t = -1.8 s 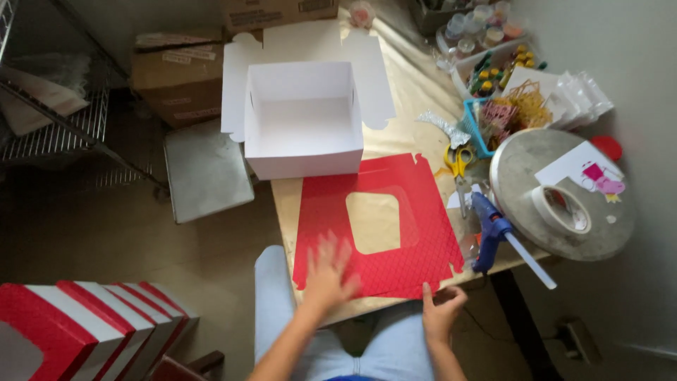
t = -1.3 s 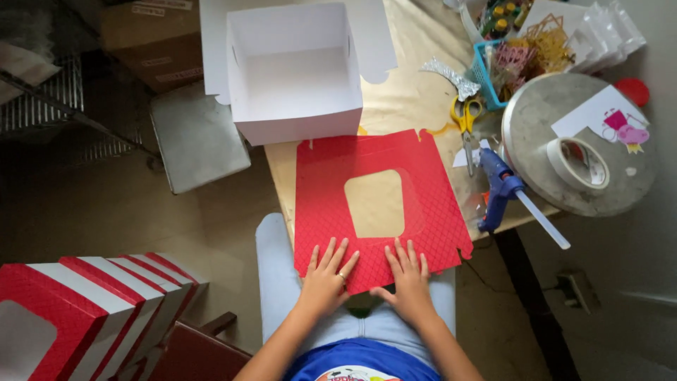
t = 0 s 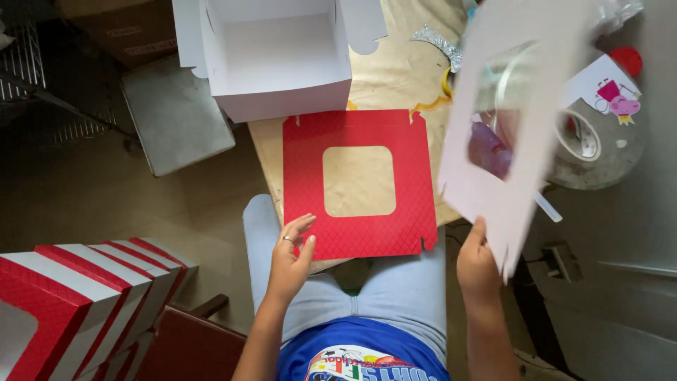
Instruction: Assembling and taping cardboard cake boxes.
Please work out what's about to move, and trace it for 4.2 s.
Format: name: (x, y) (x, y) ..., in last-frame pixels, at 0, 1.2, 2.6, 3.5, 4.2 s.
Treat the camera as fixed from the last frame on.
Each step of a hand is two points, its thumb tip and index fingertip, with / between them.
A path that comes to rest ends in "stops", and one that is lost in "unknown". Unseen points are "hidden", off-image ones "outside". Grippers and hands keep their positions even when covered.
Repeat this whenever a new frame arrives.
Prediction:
red and white cardboard box lid with window: (506, 116) (387, 175) (355, 220) (355, 223) (346, 223)
left hand: (312, 238)/(313, 219) (283, 239)/(281, 221) (346, 221)/(342, 195) (362, 216)/(353, 184) (350, 208)/(340, 171)
right hand: (486, 219)/(501, 205) (402, 267)/(401, 251) (355, 166)/(353, 141) (348, 163)/(348, 142) (341, 162)/(338, 155)

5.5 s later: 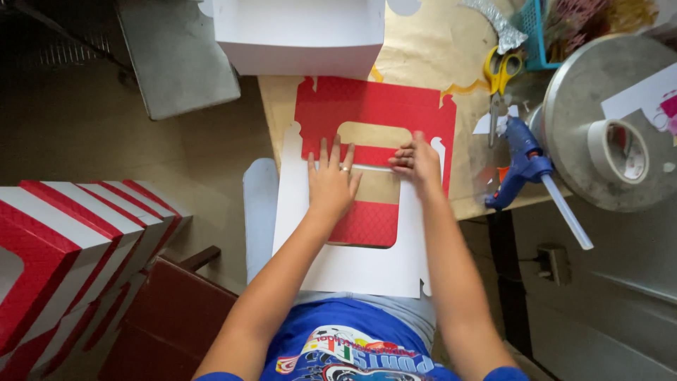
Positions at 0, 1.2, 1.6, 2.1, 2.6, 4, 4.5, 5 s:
roll of white tape: (619, 151) (619, 151) (608, 149) (655, 137) (491, 211) (491, 256) (427, 215) (401, 217)
left hand: (361, 176)/(350, 146) (357, 180)/(358, 153) (358, 181)/(359, 155) (357, 181)/(356, 162) (355, 183)/(356, 161) (364, 177)/(356, 152) (361, 179)/(350, 149) (366, 187)/(353, 155)
right hand: (418, 134)/(404, 147) (470, 180)/(464, 175) (613, 155)/(612, 151) (647, 161)/(653, 147) (577, 245)/(505, 193) (510, 238)/(505, 260) (433, 218)/(419, 223) (410, 220)/(412, 222)

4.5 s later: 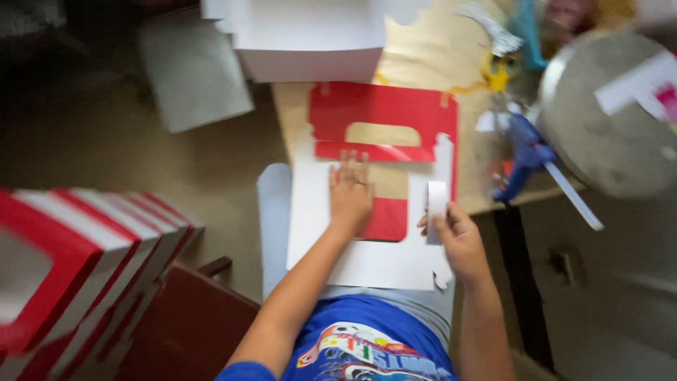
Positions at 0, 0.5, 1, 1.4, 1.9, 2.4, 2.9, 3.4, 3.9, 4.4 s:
red and white cardboard box lid with window: (370, 210) (376, 216) (376, 220) (377, 220) (379, 220) (377, 220) (379, 222) (371, 216) stops
roll of white tape: (435, 212) (408, 217) (395, 188) (400, 198) (422, 154) (412, 163) (416, 162) (413, 148) (407, 164) (405, 165)
left hand: (370, 182)/(360, 152) (374, 190)/(363, 159) (375, 192)/(365, 164) (376, 193)/(366, 165) (376, 195)/(366, 167) (376, 196)/(366, 167) (377, 197)/(366, 168) (375, 195)/(366, 163) (375, 192)/(368, 162) (388, 191)/(383, 162)
right hand: (441, 213)/(427, 220) (417, 219)/(419, 222) (397, 202)/(404, 174) (402, 193)/(407, 185) (419, 140)/(432, 150) (409, 158)/(418, 160) (406, 156)/(423, 162) (409, 142)/(422, 153) (399, 159)/(416, 164) (398, 161)/(415, 166)

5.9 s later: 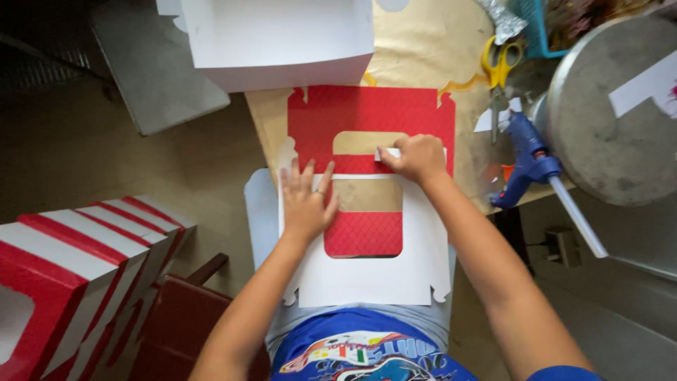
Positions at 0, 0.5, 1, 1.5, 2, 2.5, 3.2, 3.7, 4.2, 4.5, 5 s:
roll of white tape: (388, 155) (381, 151) (374, 150) (368, 149) (353, 151) (343, 149) (308, 156) (363, 151) (407, 148) (383, 149) (331, 150)
left hand: (334, 195)/(330, 164) (337, 193)/(332, 163) (336, 193)/(325, 159) (335, 190)/(323, 157) (334, 189)/(321, 158) (334, 189)/(319, 162) (337, 192)/(311, 163) (327, 185)/(311, 161) stops
right hand: (380, 150)/(398, 151) (371, 149)/(390, 150) (365, 147)/(383, 148) (358, 146)/(375, 146) (344, 148)/(368, 151) (332, 145)/(360, 152) (293, 150)/(326, 158) (351, 153)/(373, 148) (397, 147)/(410, 145) (371, 147)/(390, 145) (319, 146)/(346, 148)

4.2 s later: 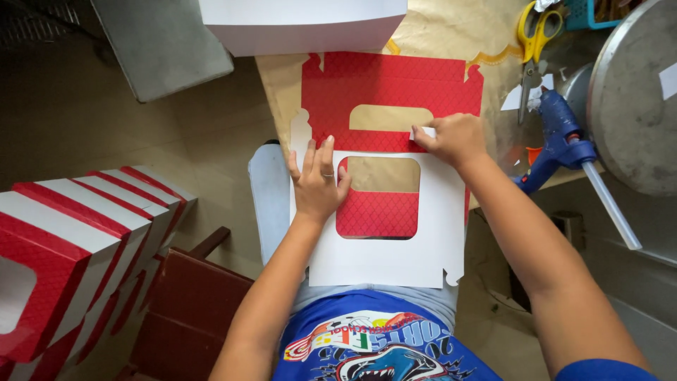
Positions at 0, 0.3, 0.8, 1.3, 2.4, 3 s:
roll of white tape: (424, 133) (399, 133) (345, 131) (440, 124) (497, 236) (308, 229)
right hand: (414, 131)/(427, 130) (388, 130)/(407, 129) (332, 126)/(361, 130) (473, 83)/(448, 117) (577, 221)/(512, 253) (315, 219)/(311, 241)

